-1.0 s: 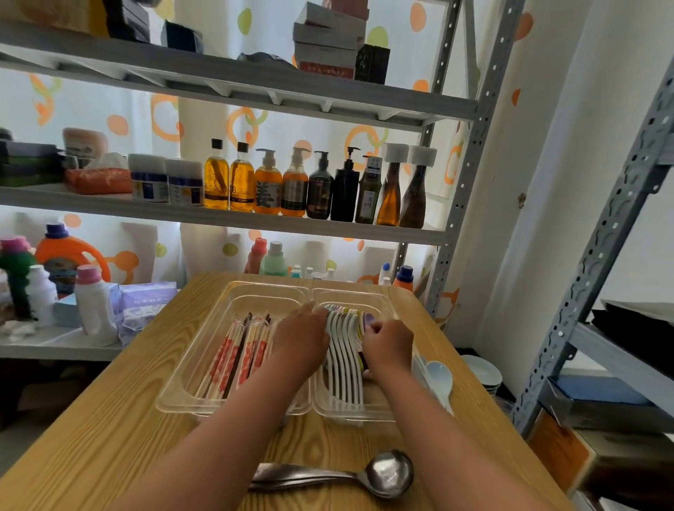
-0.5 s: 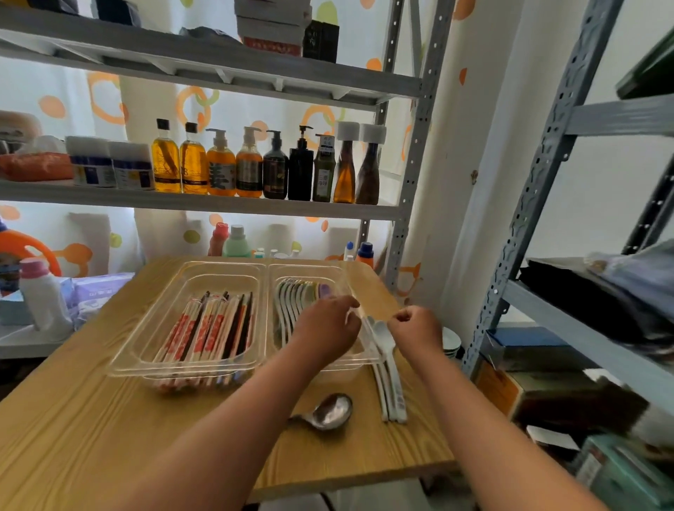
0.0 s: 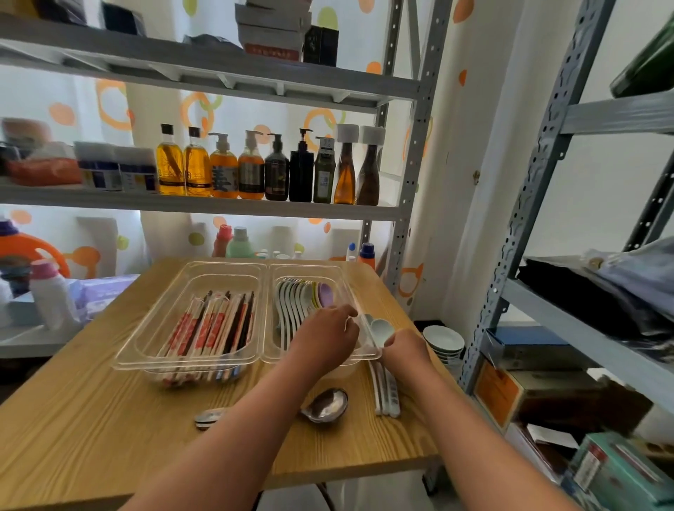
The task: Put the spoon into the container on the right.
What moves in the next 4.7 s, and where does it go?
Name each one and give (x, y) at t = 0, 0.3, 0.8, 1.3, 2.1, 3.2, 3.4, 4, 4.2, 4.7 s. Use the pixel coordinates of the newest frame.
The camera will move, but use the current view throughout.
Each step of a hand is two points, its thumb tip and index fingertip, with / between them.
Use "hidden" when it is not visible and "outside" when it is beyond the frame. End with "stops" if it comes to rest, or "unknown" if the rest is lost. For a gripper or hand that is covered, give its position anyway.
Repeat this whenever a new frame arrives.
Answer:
bunch of white plastic spoons: (384, 369) (383, 366) (383, 361) (393, 343) (320, 307) (314, 318) stops
left hand: (354, 316)/(357, 306) (354, 317)/(356, 306) (356, 318)/(356, 306) (352, 314)/(357, 301) (288, 287)/(288, 277) (291, 302)/(294, 290) (290, 300)/(292, 287) (292, 303)/(295, 288) (290, 293)/(295, 284) (269, 303)/(277, 297)
right hand: (373, 346)/(390, 348) (376, 349)/(382, 356) (366, 340)/(374, 357) (384, 339)/(382, 341) (314, 302)/(316, 304) (313, 314)/(318, 308) (311, 314)/(316, 310) (326, 312)/(322, 300) (325, 303)/(318, 303) (286, 312)/(288, 313)

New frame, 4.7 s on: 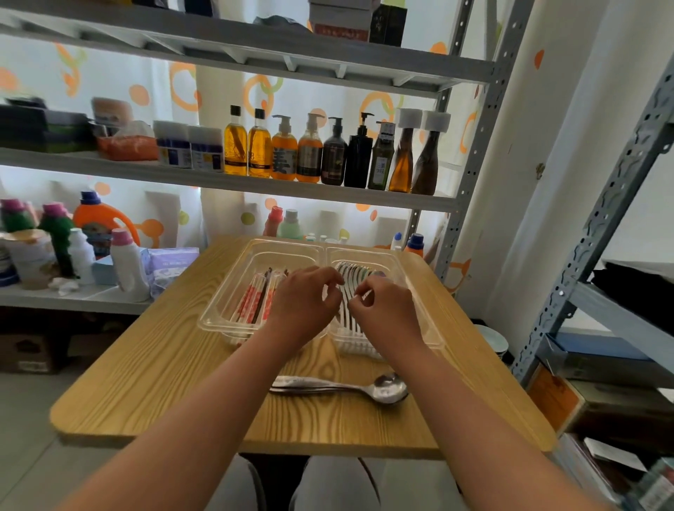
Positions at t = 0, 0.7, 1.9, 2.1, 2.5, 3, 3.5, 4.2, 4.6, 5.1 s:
bunch of metal spoons: (342, 388) (329, 384) (377, 310) (389, 307) stops
left hand: (337, 284)/(344, 279) (330, 317)/(340, 309) (352, 268)/(361, 269) (362, 256)/(369, 258) (351, 267)/(357, 268) (349, 272)/(356, 270) (351, 276)/(357, 273) (366, 291)/(374, 285) (370, 304)/(382, 290) (371, 295)/(381, 285)
right hand: (354, 294)/(355, 295) (338, 388)/(339, 381) (388, 300)/(378, 296) (392, 305)/(381, 299) (372, 299)/(382, 295) (386, 308)/(386, 303) (380, 308)/(378, 301) (382, 305)/(380, 291) (385, 304)/(384, 281) (388, 293)/(384, 282)

